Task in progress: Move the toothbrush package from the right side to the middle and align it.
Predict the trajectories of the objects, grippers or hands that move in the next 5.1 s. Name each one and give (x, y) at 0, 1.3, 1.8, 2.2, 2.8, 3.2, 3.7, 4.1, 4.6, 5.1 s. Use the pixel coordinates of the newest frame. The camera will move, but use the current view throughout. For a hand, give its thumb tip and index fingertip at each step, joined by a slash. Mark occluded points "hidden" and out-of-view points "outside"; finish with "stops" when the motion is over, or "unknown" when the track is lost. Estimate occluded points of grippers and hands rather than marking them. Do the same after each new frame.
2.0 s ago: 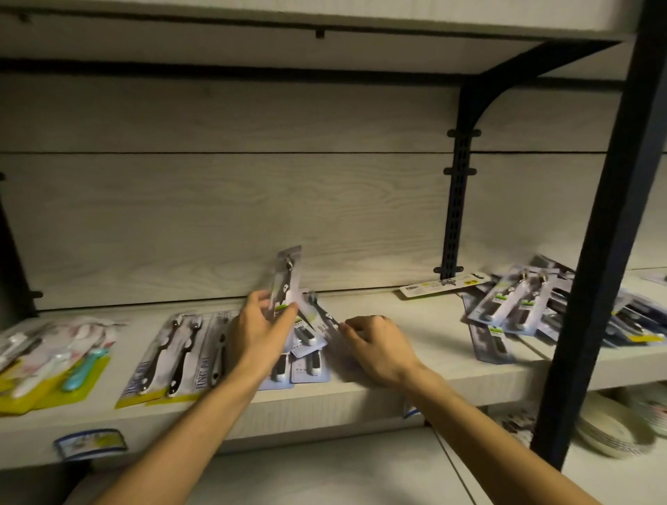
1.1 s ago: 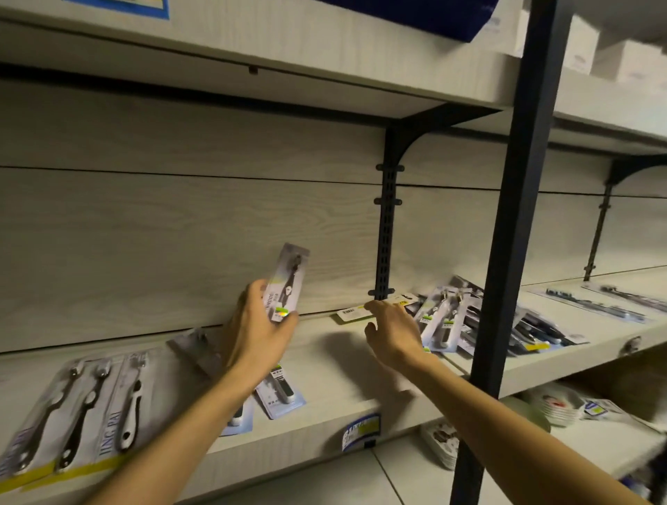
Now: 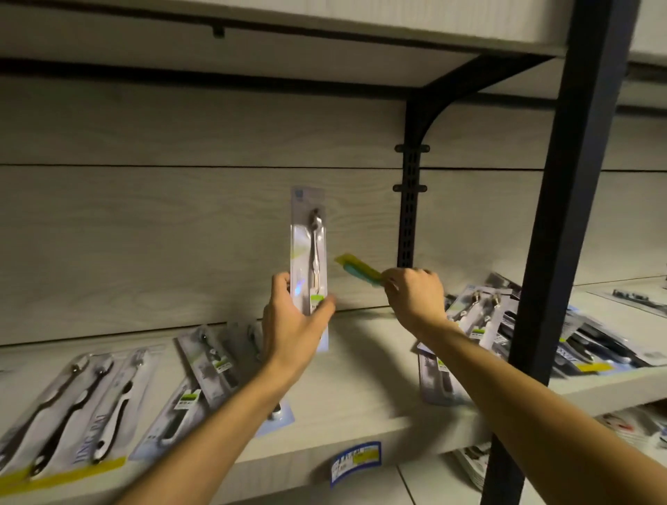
brown toothbrush in lilac pack: (310, 266) outside outside outside outside outside (221, 280) (356, 317) (370, 316) (367, 325)
teal toothbrush in yellow pack: (361, 270) outside outside outside outside outside outside hidden hidden hidden
left hand: (334, 294)/(301, 288) outside outside outside outside outside (238, 320)/(209, 272) (382, 337)/(351, 303) (395, 343)/(364, 309) (387, 346)/(357, 315)
right hand: (387, 280)/(384, 285) outside outside outside outside (77, 325)/(76, 315) (356, 325)/(363, 296) (415, 334)/(460, 318) (433, 328)/(482, 326) (448, 327)/(489, 330)

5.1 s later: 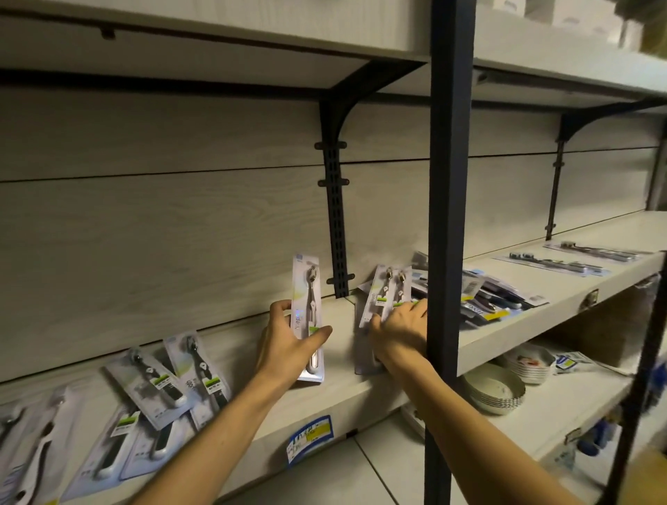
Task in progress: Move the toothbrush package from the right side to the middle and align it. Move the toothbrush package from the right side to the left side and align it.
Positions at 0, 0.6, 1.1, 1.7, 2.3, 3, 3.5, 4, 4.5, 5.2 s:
brown toothbrush in lilac pack: (307, 314) (301, 318) (295, 311) (292, 289) (575, 315) (625, 264) (613, 241) (588, 232) (580, 254) (590, 257)
brown toothbrush in lilac pack: (399, 292) (388, 291) (374, 274) (394, 264) (643, 302) outside (641, 241) (606, 231) (584, 244) (580, 251)
left hand: (328, 330)/(297, 306) (324, 329)/(291, 309) (320, 325)/(283, 304) (350, 332)/(299, 321) (602, 363)/(571, 303) (634, 283)/(619, 254) (623, 256)/(605, 245) (601, 240)/(583, 233) (592, 250)/(561, 250) (576, 244)/(564, 245)
right hand: (380, 304)/(415, 300) (379, 301)/(396, 304) (371, 298)/(378, 285) (409, 336)/(415, 312) (645, 336)/(666, 295) outside (661, 252)/(657, 239) (620, 238)/(617, 233) (601, 236)/(593, 246) (601, 241)/(592, 250)

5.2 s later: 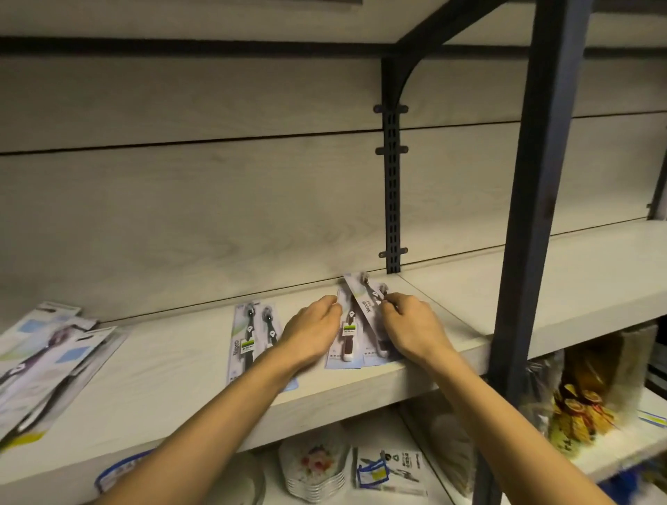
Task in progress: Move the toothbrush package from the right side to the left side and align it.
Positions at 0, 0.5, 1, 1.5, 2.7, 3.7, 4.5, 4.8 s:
brown toothbrush in lilac pack: (371, 310) (364, 298) (379, 305) (379, 305) (379, 305) (379, 305) (379, 305) hidden
purple toothbrush in lilac pack: (31, 359) (31, 359) (31, 359) (15, 375) outside (73, 331) outside hidden
blue-grey toothbrush in lilac pack: (54, 380) (54, 380) (54, 380) (54, 380) (88, 338) (168, 322) outside outside
left hand: (336, 303)/(340, 298) (248, 301)/(263, 292) outside outside outside (45, 336)/(42, 338) outside unknown
right hand: (387, 301)/(383, 312) (353, 295)/(358, 272) (68, 359)/(97, 330) (46, 382)/(75, 398) (101, 323)/(104, 324) (154, 299)/(151, 313) outside outside

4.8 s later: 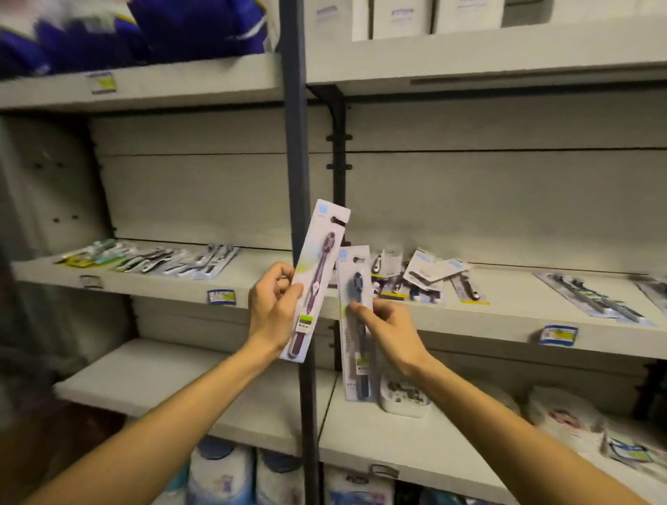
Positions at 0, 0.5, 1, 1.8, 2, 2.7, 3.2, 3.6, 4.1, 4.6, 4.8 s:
purple toothbrush in lilac pack: (315, 281) (195, 279) (173, 247) (193, 222) (190, 231) (190, 234) (190, 235) (191, 234) (227, 243) (248, 264) (250, 264)
blue-grey toothbrush in lilac pack: (357, 323) (242, 291) (238, 257) (222, 240) (214, 260) (217, 259) (236, 256) (250, 266) (259, 267) (268, 270) (268, 270)
left hand: (301, 283)/(298, 288) (183, 274)/(186, 278) (165, 246)/(167, 248) (191, 223)/(191, 219) (189, 230)/(189, 226) (189, 232)/(191, 228) (189, 232)/(192, 230) (191, 232)/(193, 229) (226, 241)/(231, 235) (253, 256)/(259, 252) (251, 258)/(253, 266)
right hand: (354, 304)/(350, 321) (242, 276)/(240, 277) (241, 241)/(244, 246) (237, 231)/(235, 237) (229, 244)/(231, 251) (235, 248)/(236, 261) (248, 244)/(251, 250) (260, 248)/(270, 249) (276, 257)/(281, 260) (291, 256)/(296, 267) (289, 246)/(293, 250)

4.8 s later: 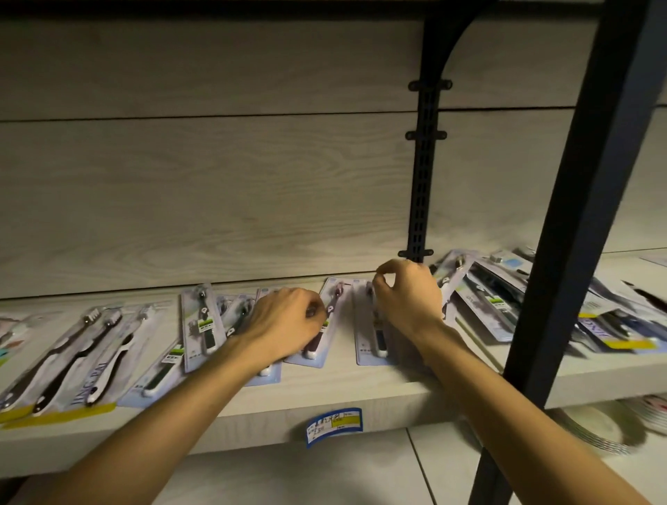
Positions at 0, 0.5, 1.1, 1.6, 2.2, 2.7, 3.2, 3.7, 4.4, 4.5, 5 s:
purple toothbrush in lilac pack: (324, 323) (326, 338) (326, 338) (326, 338) (326, 338) (326, 338) (326, 338) (326, 338) hidden hidden hidden
dark toothbrush in lilac pack: (450, 276) (450, 276) (434, 288) (409, 268) (351, 252) (279, 230) (351, 212) outside outside outside outside
dark toothbrush in lilac pack: (430, 325) (430, 325) (430, 325) (430, 325) (425, 310) (377, 282) (558, 231) outside outside outside outside
left hand: (317, 309)/(316, 319) (345, 305)/(344, 301) (428, 306)/(397, 322) (385, 280)/(376, 273) (350, 293)/(345, 277) (327, 298)/(322, 279) (434, 328)/(418, 295) outside outside outside outside
right hand: (379, 276)/(375, 278) (431, 292)/(451, 282) (422, 314)/(454, 314) (425, 318)/(441, 327) (415, 331)/(437, 348) (388, 311)/(397, 289) (548, 330)/(566, 315) outside outside outside outside

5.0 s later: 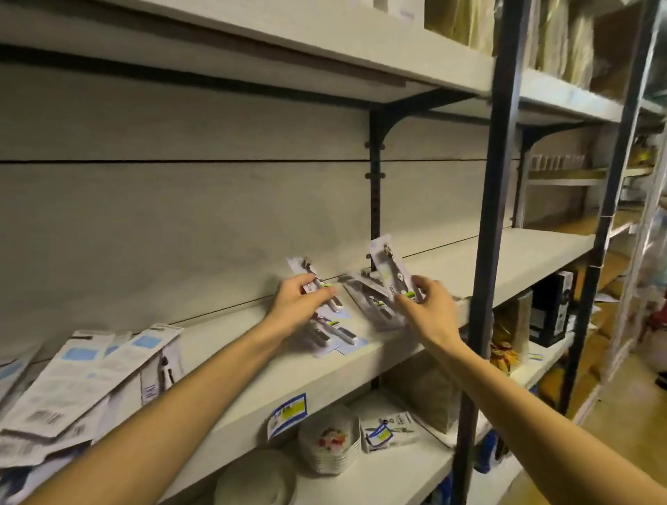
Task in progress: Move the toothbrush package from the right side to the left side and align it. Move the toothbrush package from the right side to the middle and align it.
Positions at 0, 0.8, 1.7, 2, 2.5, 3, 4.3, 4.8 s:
dark toothbrush in lilac pack: (394, 273) (381, 283) stops
green toothbrush in lilac pack: (316, 333) (316, 333) (309, 329) (314, 336) (315, 335) hidden (292, 343) (292, 343)
green toothbrush in lilac pack: (342, 332) (342, 332) (332, 331) (332, 334) (334, 331) hidden (315, 337) (315, 337)
toothbrush pack with white back: (94, 380) (94, 380) (94, 380) (94, 380) (94, 380) hidden (91, 392) (188, 328)
left hand: (335, 290)/(317, 284) (362, 281)/(353, 288) (289, 309)/(276, 298) (294, 312)/(284, 308) (288, 310)/(280, 305) (190, 330)/(179, 316) outside outside
right hand: (393, 299)/(411, 279) (386, 282)/(385, 282) (302, 300)/(296, 299) (302, 302)/(299, 302) (304, 301)/(299, 299) (246, 324)/(238, 308) (69, 376)/(106, 373) (198, 317)/(206, 304)

